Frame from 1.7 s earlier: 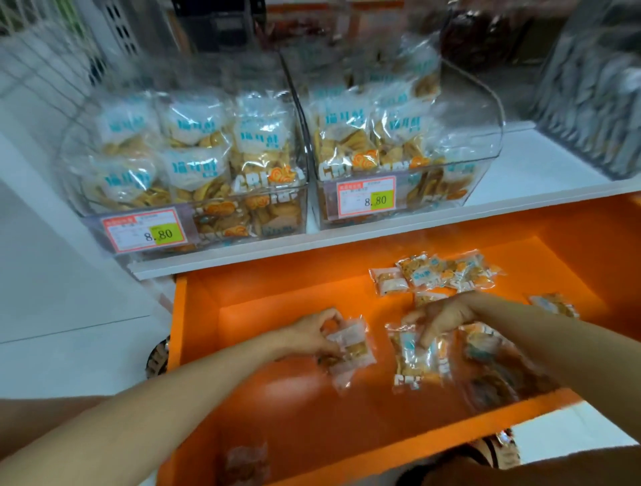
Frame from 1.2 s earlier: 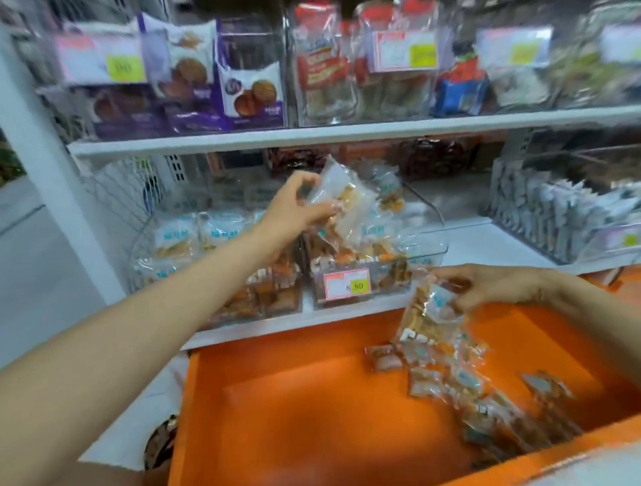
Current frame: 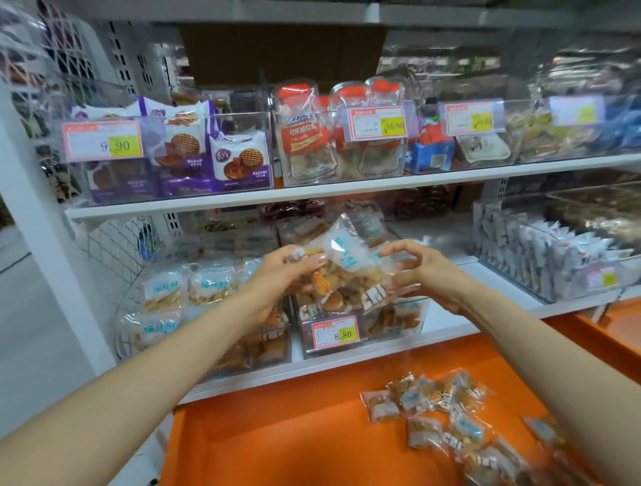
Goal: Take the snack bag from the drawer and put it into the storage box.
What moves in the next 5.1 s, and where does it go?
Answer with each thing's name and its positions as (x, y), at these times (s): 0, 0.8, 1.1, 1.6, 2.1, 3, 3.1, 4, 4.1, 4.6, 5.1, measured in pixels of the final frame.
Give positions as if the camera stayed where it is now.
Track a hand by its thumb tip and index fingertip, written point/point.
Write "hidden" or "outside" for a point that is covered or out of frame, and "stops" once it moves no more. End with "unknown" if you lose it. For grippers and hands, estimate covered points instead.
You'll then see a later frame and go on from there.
clear snack bag with teal lettering: hidden hidden hidden hidden (308, 237) (308, 237) (308, 237) (308, 237) (301, 237) (291, 240) (375, 241)
clear snack bag with teal lettering: (343, 267) (293, 265) (294, 264) (323, 263) (391, 242) (382, 252) (381, 249) hidden hidden hidden hidden
left hand: (324, 260)/(320, 258) (282, 258)/(278, 259) (287, 259)/(282, 260) (310, 264)/(305, 266) (319, 268)/(316, 260) (293, 271)/(299, 269) (294, 272)/(299, 270) (300, 277)/(306, 272) (298, 273)/(303, 269) (295, 261)/(271, 221) (313, 282)/(310, 271)
right hand: (387, 291)/(380, 261) (382, 243)/(388, 224) (381, 250)/(375, 231) (384, 242)/(379, 218) (399, 244)/(402, 227) (391, 247)/(371, 236) (390, 246)/(380, 226) (338, 239)/(338, 225) (305, 250)/(311, 229) (311, 247)/(308, 236) (402, 242)/(405, 228)

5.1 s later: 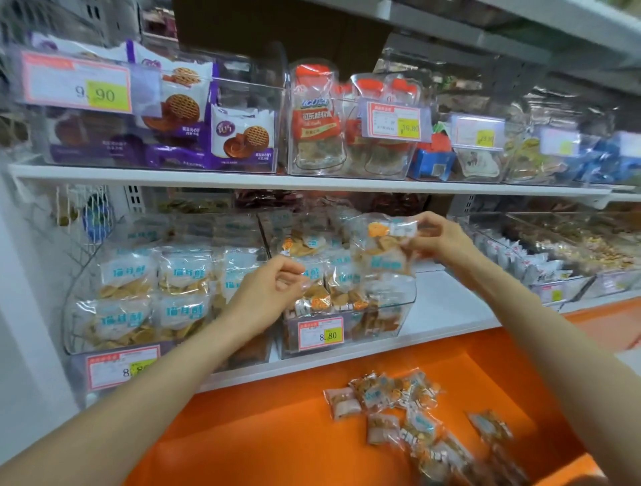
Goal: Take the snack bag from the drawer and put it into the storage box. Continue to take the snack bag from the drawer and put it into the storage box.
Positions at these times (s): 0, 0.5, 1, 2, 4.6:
clear snack bag with teal lettering: (381, 243) (375, 249) (375, 252) (394, 261) hidden
left hand: (310, 280)/(307, 268) (292, 273)/(299, 270) (286, 275)/(294, 273) (284, 284)/(293, 283) unknown
right hand: (399, 246)/(402, 232) (389, 257)/(392, 226) (390, 266)/(382, 248) (402, 271)/(401, 245) unknown

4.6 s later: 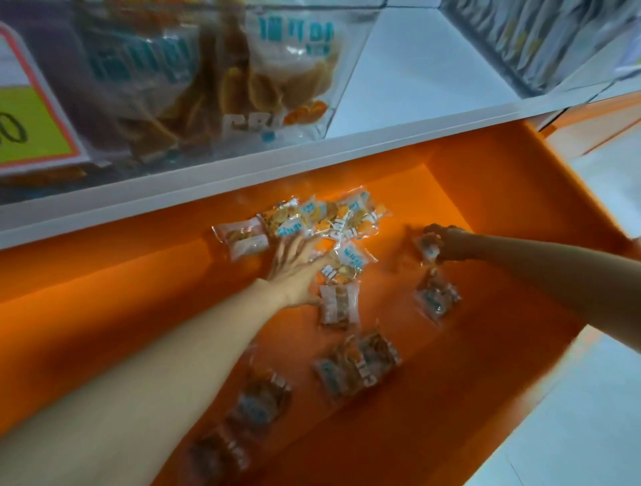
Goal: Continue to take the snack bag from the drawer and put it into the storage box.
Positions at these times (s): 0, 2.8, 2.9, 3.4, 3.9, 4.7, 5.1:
clear snack bag with teal lettering: hidden hidden hidden (276, 330) (253, 286) hidden outside
clear snack bag with teal lettering: hidden (186, 341) (193, 329) (205, 317) (170, 284) outside outside

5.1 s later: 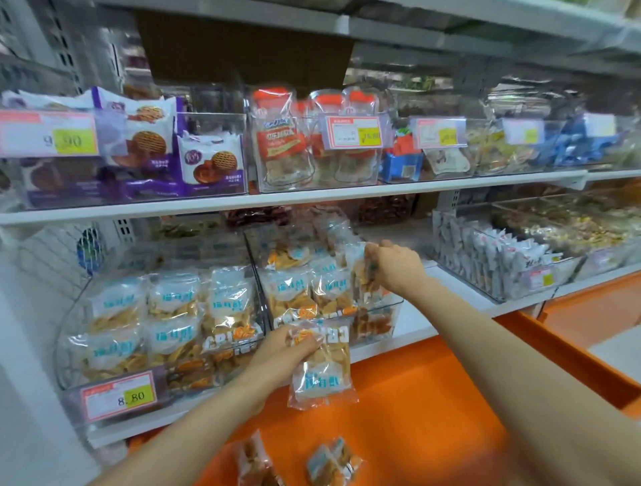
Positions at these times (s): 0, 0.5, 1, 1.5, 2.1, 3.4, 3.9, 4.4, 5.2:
clear snack bag with teal lettering: (367, 269) (367, 267) (365, 263) (361, 257) (370, 268) stops
clear snack bag with teal lettering: (322, 363) (324, 359) (323, 354) (332, 344) (314, 301) (315, 239) stops
clear snack bag with teal lettering: (334, 463) (334, 463) (334, 463) (334, 463) (334, 463) (334, 463) (324, 469) (334, 470) (345, 434)
bunch of clear snack bags: hidden hidden hidden hidden hidden outside outside outside (279, 476)
left hand: (321, 331)/(317, 334) (320, 327)/(316, 325) (315, 328)/(314, 323) (313, 331)/(310, 321) (294, 310)/(295, 299) (240, 302)/(233, 273) outside/(265, 473) outside/(276, 483) (264, 479)/(267, 473)
right hand: (373, 273)/(370, 256) (365, 290)/(365, 268) (370, 282)/(357, 265) (366, 277)/(358, 258) (300, 308)/(311, 298) (323, 240)/(339, 228) (319, 471)/(309, 449) (327, 477)/(329, 448) (348, 431)/(354, 422)

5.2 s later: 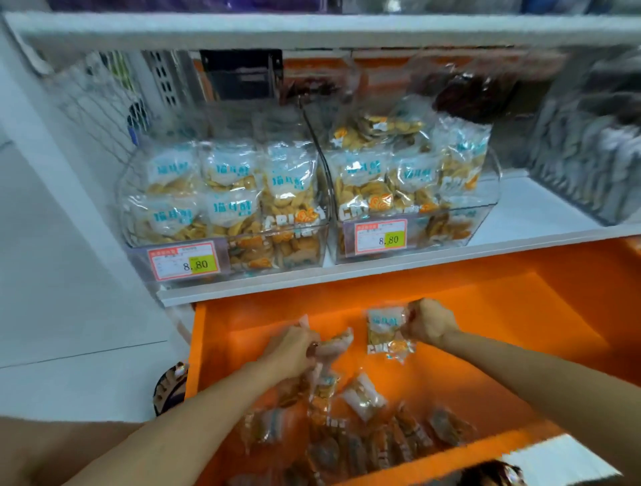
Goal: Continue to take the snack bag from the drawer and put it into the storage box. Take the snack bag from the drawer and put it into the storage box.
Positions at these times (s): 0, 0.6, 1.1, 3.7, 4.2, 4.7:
clear snack bag with teal lettering: (389, 333) (431, 256) (425, 119) hidden (421, 130) (421, 130)
bunch of clear snack bags: (329, 356) (336, 271) (379, 101) hidden (333, 133) (333, 133)
clear snack bag with teal lettering: hidden hidden hidden hidden (324, 388) (325, 327)
left hand: (314, 356)/(317, 351) (333, 261)/(332, 260) (348, 91)/(352, 84) unknown
right hand: (398, 331)/(404, 324) (451, 257)/(462, 250) (449, 117)/(456, 98) unknown

